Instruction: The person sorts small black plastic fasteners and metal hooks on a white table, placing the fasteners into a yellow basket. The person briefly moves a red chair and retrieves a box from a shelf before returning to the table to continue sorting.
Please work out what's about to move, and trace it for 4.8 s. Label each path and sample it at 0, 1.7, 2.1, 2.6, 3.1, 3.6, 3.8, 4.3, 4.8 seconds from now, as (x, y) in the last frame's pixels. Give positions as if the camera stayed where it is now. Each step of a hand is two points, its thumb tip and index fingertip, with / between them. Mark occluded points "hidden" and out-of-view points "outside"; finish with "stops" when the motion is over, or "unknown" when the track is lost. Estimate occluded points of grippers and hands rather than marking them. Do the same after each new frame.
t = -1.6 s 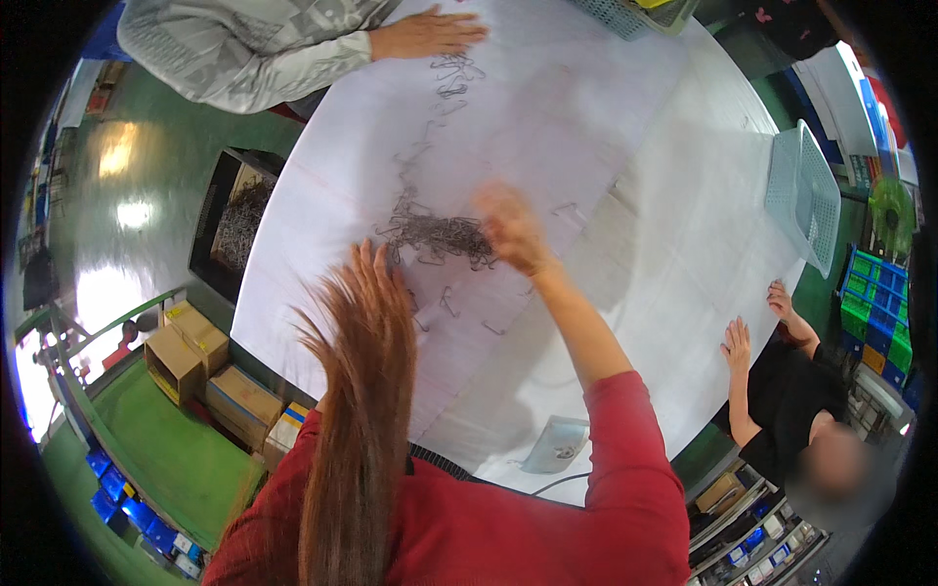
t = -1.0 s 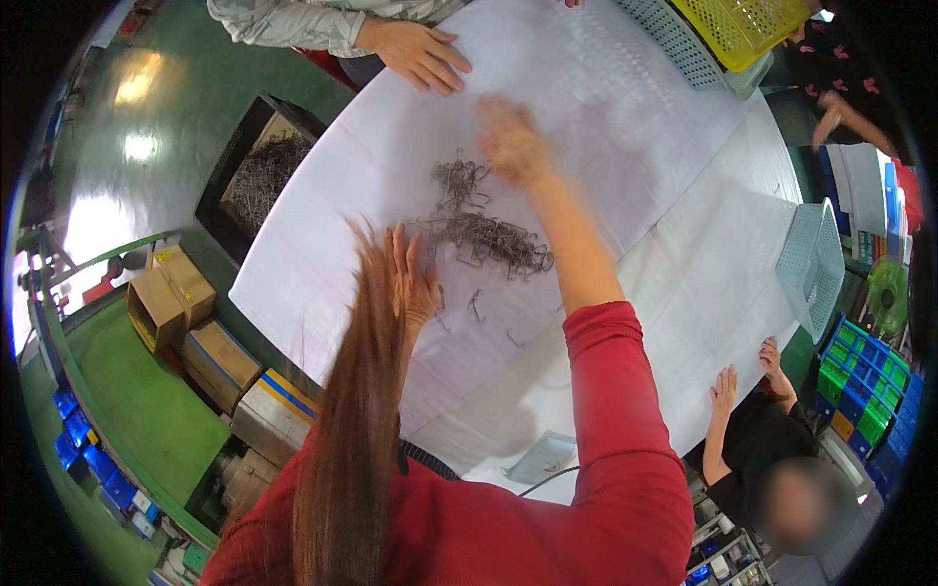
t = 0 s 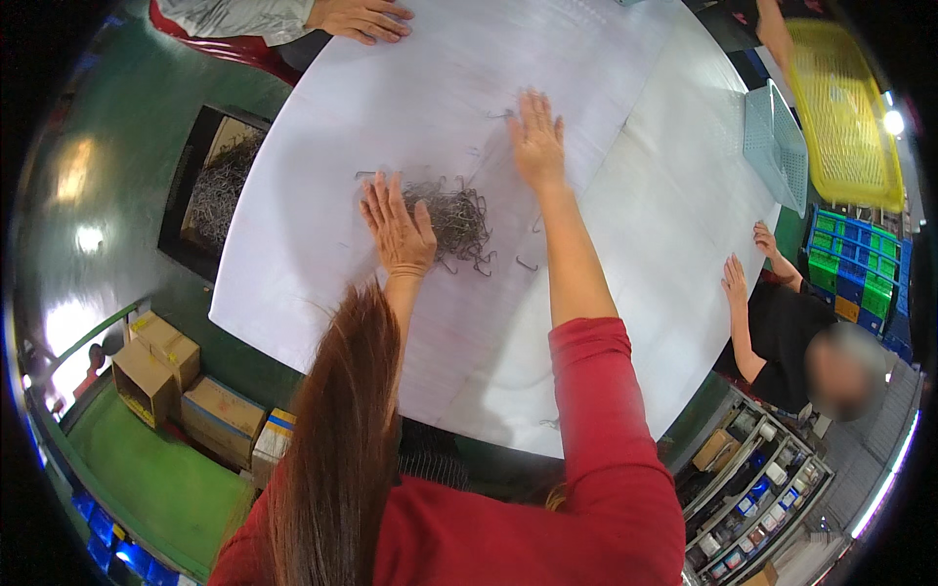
white tablecloth: (498, 212) (498, 212) (498, 212) (498, 212) (498, 212) (506, 217) (532, 165) (513, 122) (424, 132)
left hand: (418, 201)/(394, 174) (217, 309)/(211, 292) (200, 271)/(194, 248) (276, 374)/(280, 364) (357, 430)/(358, 419) (406, 329)/(430, 334) (426, 290)/(451, 283) (439, 278)/(461, 270) (422, 292)/(437, 283)
right hand: (506, 123)/(517, 94) (487, 350)/(503, 330) (429, 446)/(431, 437) (387, 489)/(387, 482) (391, 469)/(391, 462) (319, 394)/(323, 387) (310, 380)/(313, 373) (306, 380)/(308, 372) (287, 387)/(288, 380)

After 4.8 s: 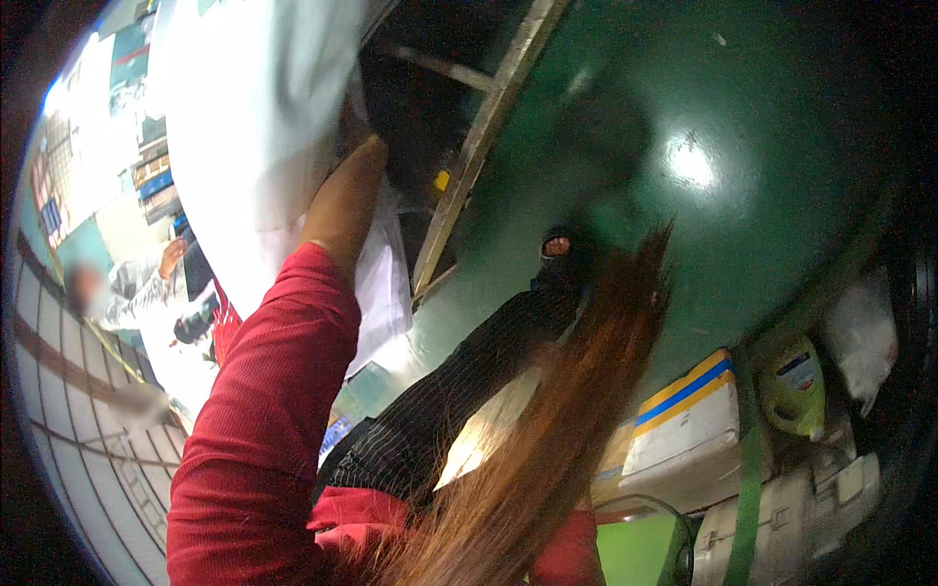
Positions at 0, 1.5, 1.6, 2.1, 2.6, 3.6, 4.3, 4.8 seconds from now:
stack of red plastic chairs: (224, 328) (224, 328) (224, 328) (224, 328) (224, 328) (250, 321) (237, 274) (264, 201)
white tablecloth: (264, 161) (281, 90) stops
left hand: (391, 141)/(390, 123) (157, 585)/(151, 582) (159, 583)/(155, 579) (231, 585)/(225, 585) (223, 528)/(219, 524) (240, 326)/(241, 318) (205, 268)/(208, 261) (191, 248)/(191, 244)
right hand: (549, 365)/(552, 357) (404, 270)/(433, 261) (372, 271)/(398, 261) (346, 365)/(352, 362) (310, 343)/(316, 339) (300, 336)/(308, 330) (268, 291)/(274, 284) (266, 268)/(274, 259)

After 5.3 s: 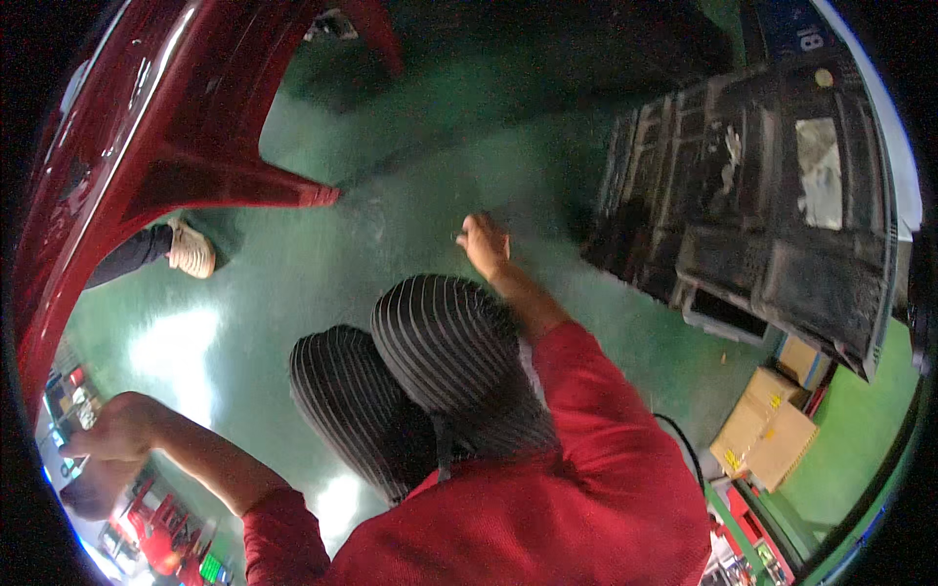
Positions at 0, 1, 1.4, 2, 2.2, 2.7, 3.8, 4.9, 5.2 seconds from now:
stack of red plastic chairs: (154, 125) (208, 72) stops
left hand: (75, 423)/(61, 420) (424, 222)/(410, 181) (426, 224)/(413, 184) (437, 226)/(422, 189) (437, 227)/(421, 189) (437, 223)/(421, 186) (471, 173)/(473, 169) (421, 216)/(390, 190) (421, 215)/(390, 188)
right hand: (462, 238)/(468, 229) (586, 145)/(604, 144) (580, 141)/(584, 142) (464, 50)/(467, 46) (456, 38)/(458, 33) (450, 83)/(456, 84) (693, 83)/(692, 67) outside outside

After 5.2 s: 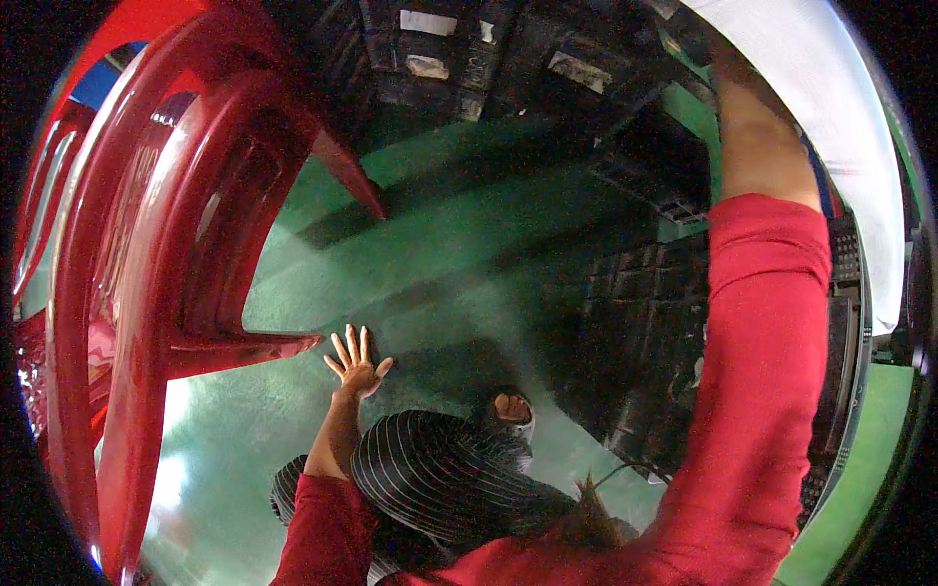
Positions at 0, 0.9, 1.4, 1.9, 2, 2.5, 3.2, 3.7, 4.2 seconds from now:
black plastic crate: (579, 75) (579, 75) (579, 75) (579, 75) (579, 75) (579, 75) (585, 61) (594, 42) (599, 33)
right hand: (648, 43)/(660, 26) (646, 107)/(657, 104) (636, 130)/(656, 108) (623, 138)/(648, 108) (622, 140)/(646, 109) (631, 108)/(648, 93) (617, 66)/(620, 28) (638, 32)/(634, 6) (666, 27)/(663, 0)

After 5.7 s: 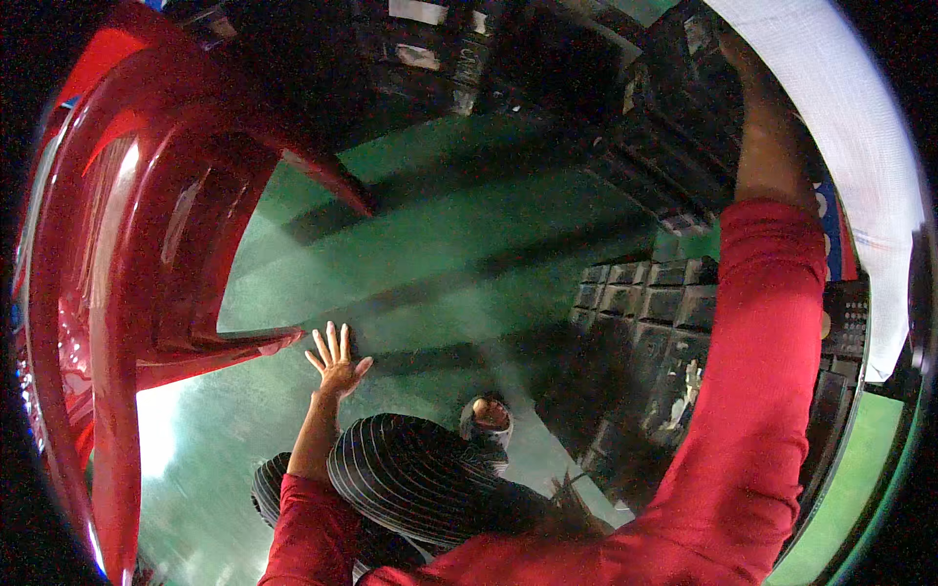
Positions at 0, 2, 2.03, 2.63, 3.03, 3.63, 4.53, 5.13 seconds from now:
black plastic crate: (682, 81) (698, 104) (698, 104) (701, 105) (697, 108) (698, 110) (712, 117) hidden
right hand: (715, 44)/(716, 24) (595, 165)/(595, 150) (599, 171)/(601, 159) (661, 178)/(673, 183) (665, 178)/(678, 182) (665, 178)/(679, 181) (616, 172)/(618, 148) (440, 281)/(449, 261)

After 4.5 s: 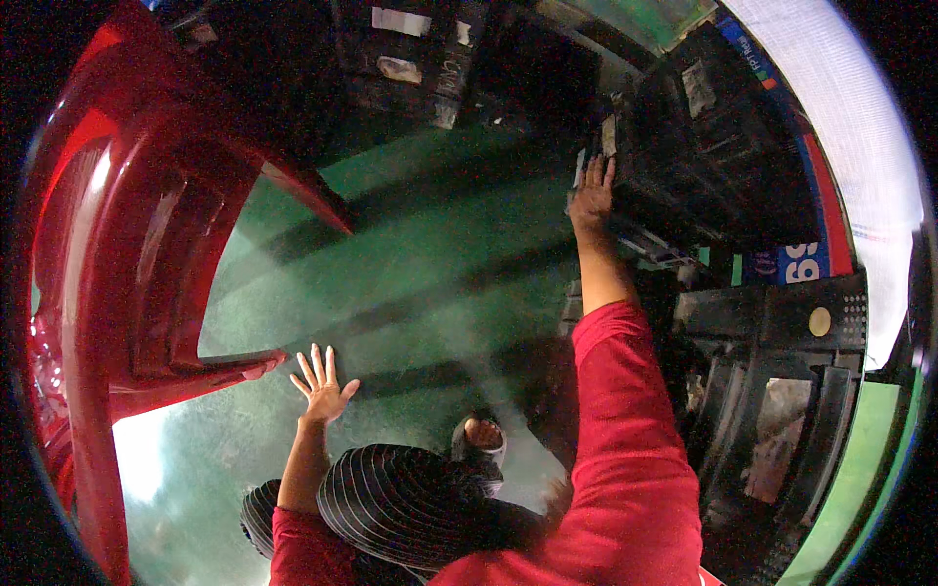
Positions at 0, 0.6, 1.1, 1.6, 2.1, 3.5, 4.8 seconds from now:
stack of red plastic chairs: (125, 264) (125, 264) (125, 264) (150, 263) (153, 375) (175, 427) (214, 497)
right hand: (593, 184)/(595, 159) (421, 301)/(428, 280) (408, 407)/(411, 398) outside (823, 518)/(762, 396) outside outside

